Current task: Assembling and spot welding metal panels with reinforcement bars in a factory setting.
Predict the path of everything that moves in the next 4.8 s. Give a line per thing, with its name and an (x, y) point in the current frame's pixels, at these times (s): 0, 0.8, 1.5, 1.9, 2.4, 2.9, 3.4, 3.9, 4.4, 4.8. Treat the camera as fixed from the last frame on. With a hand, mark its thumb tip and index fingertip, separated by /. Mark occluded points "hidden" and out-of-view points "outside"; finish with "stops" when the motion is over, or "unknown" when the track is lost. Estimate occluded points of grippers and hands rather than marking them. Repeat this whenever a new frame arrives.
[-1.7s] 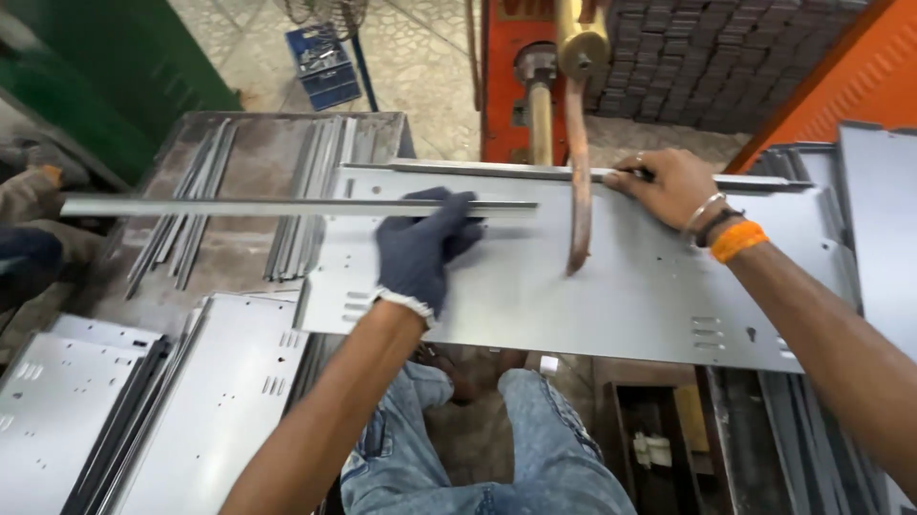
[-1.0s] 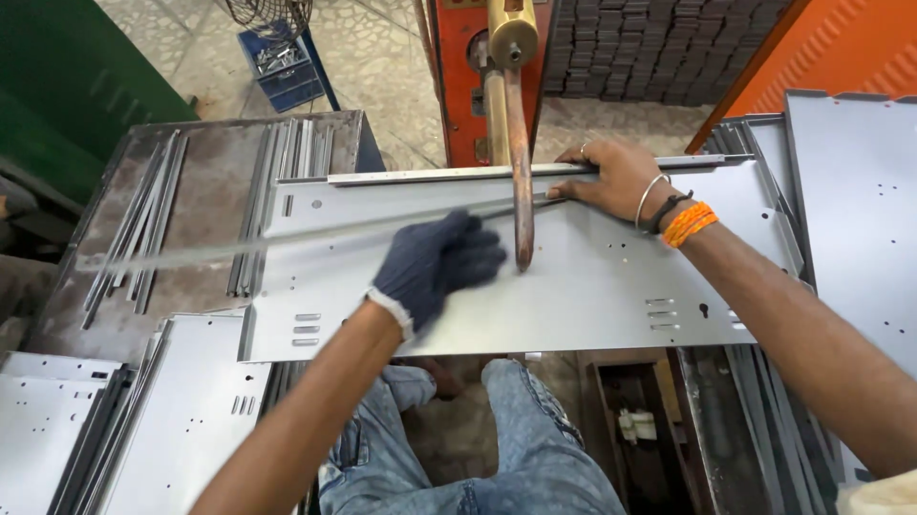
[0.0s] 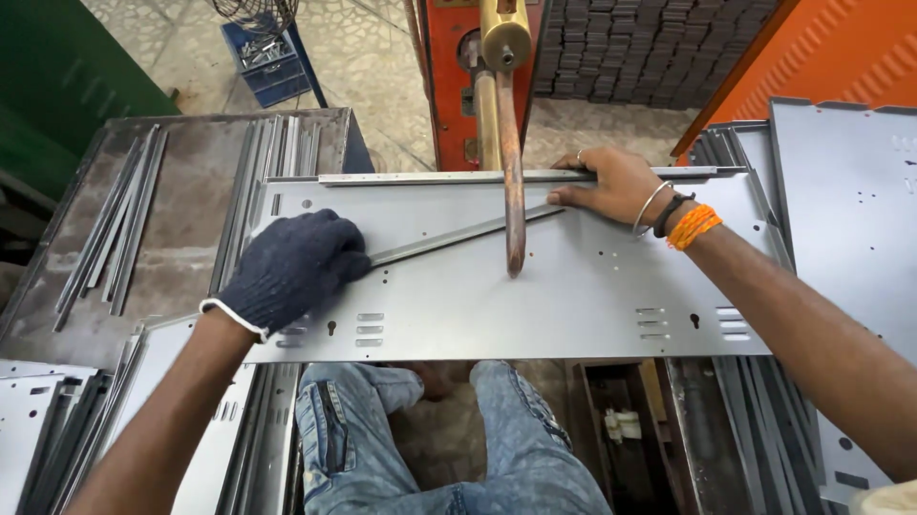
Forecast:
perforated steel panel: (523, 269) (503, 274) (503, 275) (513, 276) (508, 275) (514, 267) (513, 270) (512, 271) (511, 275) (515, 279)
thin steel reinforcement strip: (423, 246) (495, 225) (535, 189) (527, 185) (499, 186) (503, 181) (504, 183) (504, 185) (515, 186) (522, 186)
long steel guide bar: (527, 175) (527, 178) (528, 178) (526, 178) (505, 180) (508, 176) (509, 177) (511, 179) (517, 180) (526, 178)
left hand: (364, 261)/(346, 255) (483, 228)/(473, 222) (506, 184)/(482, 182) (345, 181)/(338, 171) (303, 202)/(313, 180) (316, 197)/(321, 177) (317, 198)/(321, 182) (317, 205)/(327, 182) (328, 198)/(324, 190) (338, 194)/(323, 192)
right hand: (551, 199)/(558, 171) (573, 168)/(593, 190) (569, 196)/(562, 176) (566, 188)/(555, 172) (563, 183)/(549, 169) (567, 183)/(547, 166) (582, 186)/(542, 166) (581, 187)/(540, 166) (565, 184)/(560, 168) (578, 183)/(594, 187)

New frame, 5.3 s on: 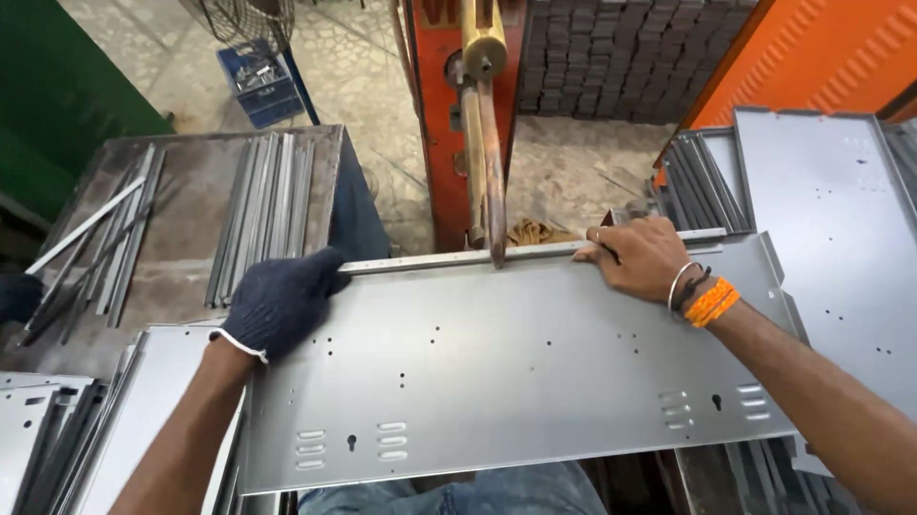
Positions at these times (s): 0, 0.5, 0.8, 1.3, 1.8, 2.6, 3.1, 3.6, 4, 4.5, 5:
perforated steel panel: (523, 360) (558, 360) (605, 360) (642, 356) (691, 355) (471, 366) (420, 367) (422, 382) (333, 395) (328, 391) (341, 395)
thin steel reinforcement strip: (523, 259) (560, 256) (602, 258) (636, 255) (681, 244) (469, 258) (428, 264) (434, 277) (356, 283) (332, 284) (347, 292)
long steel guide bar: (527, 252) (566, 249) (607, 251) (644, 247) (684, 237) (476, 251) (432, 257) (439, 269) (356, 276) (333, 277) (347, 285)
left hand: (339, 282)/(338, 267) (375, 275)/(369, 267) (419, 278)/(415, 269) (456, 269)/(456, 246) (479, 240)/(469, 179) (299, 288)/(283, 270) (455, 282)/(443, 245) (476, 266)/(457, 266) (401, 282)/(378, 281) (383, 290)/(348, 298) (395, 294)/(368, 298)
right hand: (581, 255)/(603, 256) (612, 253)/(629, 248) (643, 261)/(671, 249) (678, 259)/(725, 262) (737, 242)/(774, 240) (572, 249)/(591, 231) (540, 257)/(566, 259) (538, 251)/(559, 253) (558, 268)/(560, 239) (553, 261)/(579, 269) (532, 273)/(534, 250)

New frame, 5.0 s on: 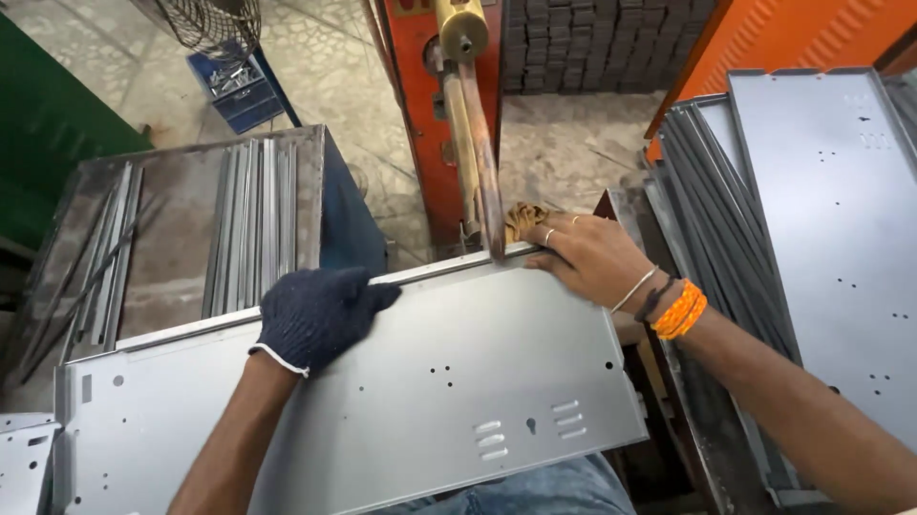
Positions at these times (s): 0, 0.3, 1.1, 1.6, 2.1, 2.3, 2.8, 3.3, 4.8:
perforated steel panel: (348, 398) (360, 399) (355, 415) (295, 414) (311, 442) (413, 505) outside outside (164, 448)
thin steel reinforcement strip: (344, 295) (349, 291) (368, 300) (315, 304) (323, 311) (393, 355) (460, 377) (452, 393) hidden
long steel guide bar: (344, 288) (349, 284) (368, 294) (314, 299) (323, 306) (392, 349) (464, 370) (534, 376) (639, 420)
left hand: (393, 292)/(367, 298) (404, 289)/(373, 301) (409, 293)/(381, 300) (356, 299)/(329, 308) (366, 314)/(331, 327) (436, 349)/(412, 353) (508, 408)/(495, 368) (493, 410)/(480, 380) (469, 333)/(482, 333)
right hand: (530, 259)/(530, 235) (534, 250)/(545, 241) (561, 250)/(547, 240) (531, 247)/(527, 237) (544, 248)/(548, 247) (575, 300)/(568, 275) (558, 397)/(552, 357) (582, 381)/(591, 363) (612, 435)/(629, 407)

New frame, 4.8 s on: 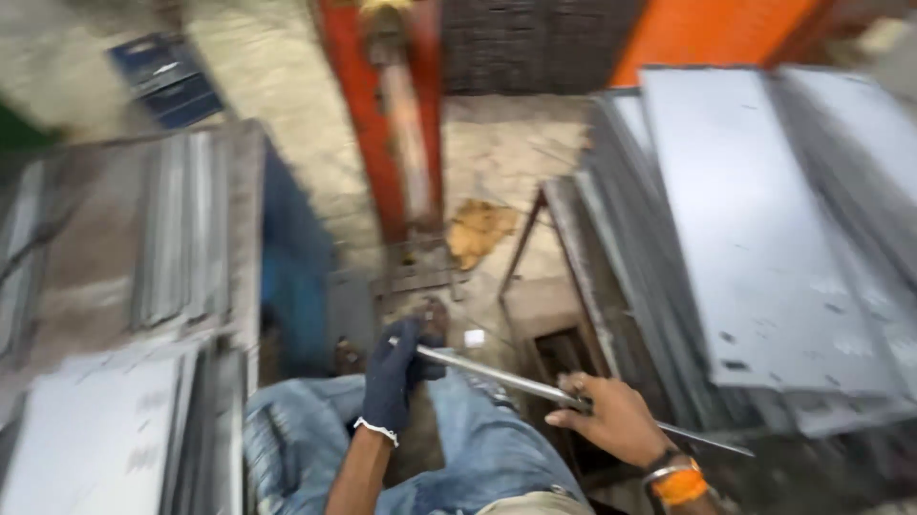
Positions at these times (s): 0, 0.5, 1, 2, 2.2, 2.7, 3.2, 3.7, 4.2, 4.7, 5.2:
perforated steel panel: (745, 229) (745, 229) (686, 233) (430, 275) (421, 265) (464, 254) (460, 260) (470, 268) (484, 259) (472, 271) (474, 267)
long steel guide bar: (573, 401) (697, 297) (729, 245) (590, 275) (659, 252) (467, 183) (419, 168) (442, 168) (486, 174) (475, 176) (474, 177)
left hand: (410, 328)/(424, 328) (610, 328)/(619, 325) (641, 315)/(641, 292) (354, 419)/(328, 392) (245, 330)/(193, 282) (85, 223)/(115, 215) (250, 257)/(205, 191) (232, 195)/(221, 173) (207, 308)/(204, 313) (214, 302)/(212, 315) (191, 338)/(169, 332)
right hand: (549, 417)/(564, 390) (659, 291)/(695, 278) (720, 240)/(720, 248) (577, 285)/(576, 283) (656, 250)/(655, 261) (461, 191)/(466, 177) (446, 173)/(457, 160) (463, 172)/(482, 169) (493, 183)/(514, 187) (493, 188)/(515, 185) (489, 188)/(500, 177)

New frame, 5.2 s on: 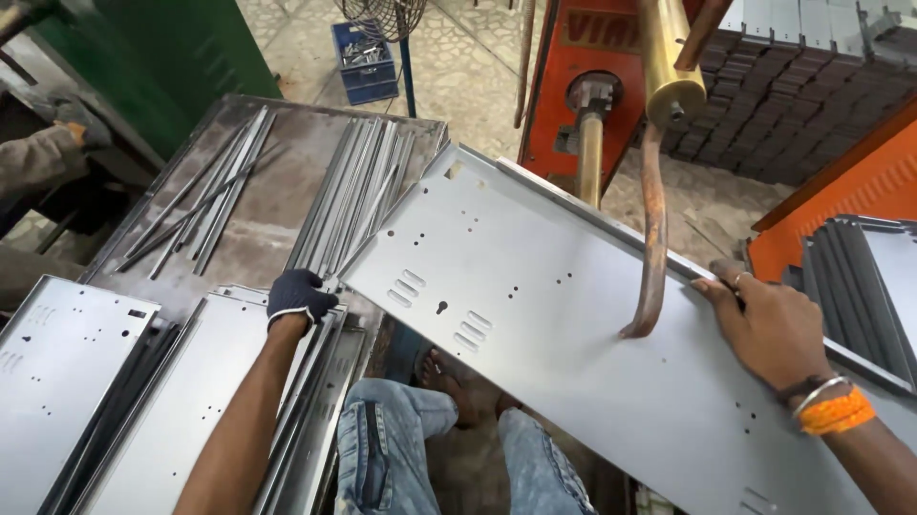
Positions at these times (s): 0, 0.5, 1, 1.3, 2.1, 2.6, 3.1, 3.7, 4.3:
perforated steel panel: (623, 343) (628, 336) (614, 328) (621, 335) (628, 339) (624, 345) (644, 348) (633, 347) (636, 346)
long steel guide bar: (688, 266) (690, 261) (681, 256) (689, 261) (664, 245) (638, 242) (677, 247) (646, 244) (646, 246)
thin steel reinforcement strip: hidden (361, 206) (361, 205) (370, 206) (279, 119) (446, 273) (649, 257) stops
left hand: (334, 298)/(319, 285) (314, 270)/(315, 271) (336, 268)/(330, 267) (327, 267)/(322, 274) (186, 295)/(189, 273) (244, 278)/(272, 269) (499, 246)/(485, 224) (421, 228)/(425, 220) (434, 236)/(434, 226)
right hand: (706, 287)/(717, 275) (710, 279)/(721, 269) (704, 279)/(719, 279) (710, 284)/(727, 283) (678, 258)/(684, 253) (657, 248)/(676, 249) (667, 246)/(667, 239) (668, 253)/(671, 243) (660, 254)/(670, 238)

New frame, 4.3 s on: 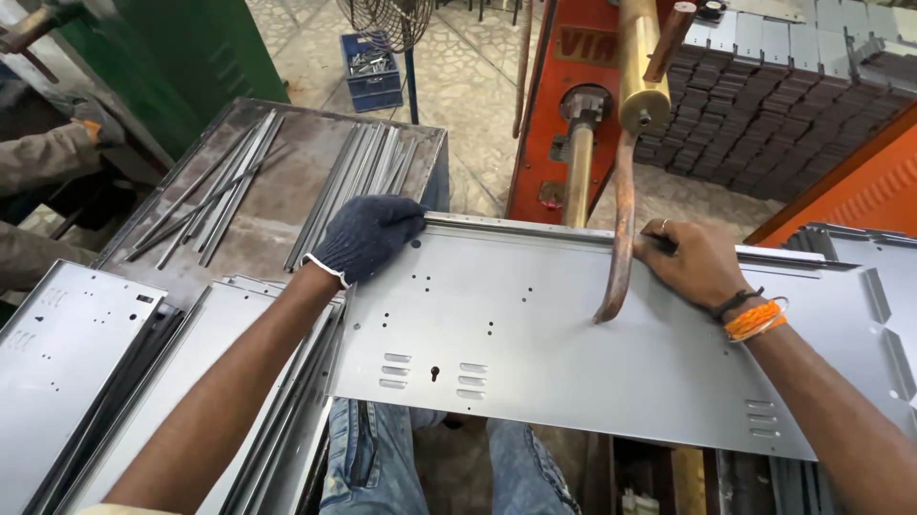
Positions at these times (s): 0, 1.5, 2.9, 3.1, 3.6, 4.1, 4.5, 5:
perforated steel panel: (609, 332) (602, 336) (590, 417) (594, 411) (659, 426) (690, 439) (774, 446) (763, 455)
long steel guide bar: (619, 237) (631, 235) (629, 309) (631, 303) (688, 319) (717, 330) (799, 333) (787, 337)
thin steel reinforcement strip: (616, 246) (626, 244) (624, 316) (626, 309) (682, 325) (711, 337) (793, 341) (782, 343)
left hand: (419, 223)/(420, 215) (430, 226)/(428, 213) (435, 277)/(425, 266) (432, 280)/(423, 268) (477, 293)/(483, 276) (510, 298)/(508, 288) (592, 266)/(596, 246) (584, 255)/(598, 230)
right hand: (635, 247)/(645, 233) (711, 251)/(716, 252) (710, 333)/(714, 324) (717, 327)/(718, 316) (755, 342)/(774, 331) (769, 353)/(803, 354) (849, 354)/(892, 363) (862, 369)/(901, 374)

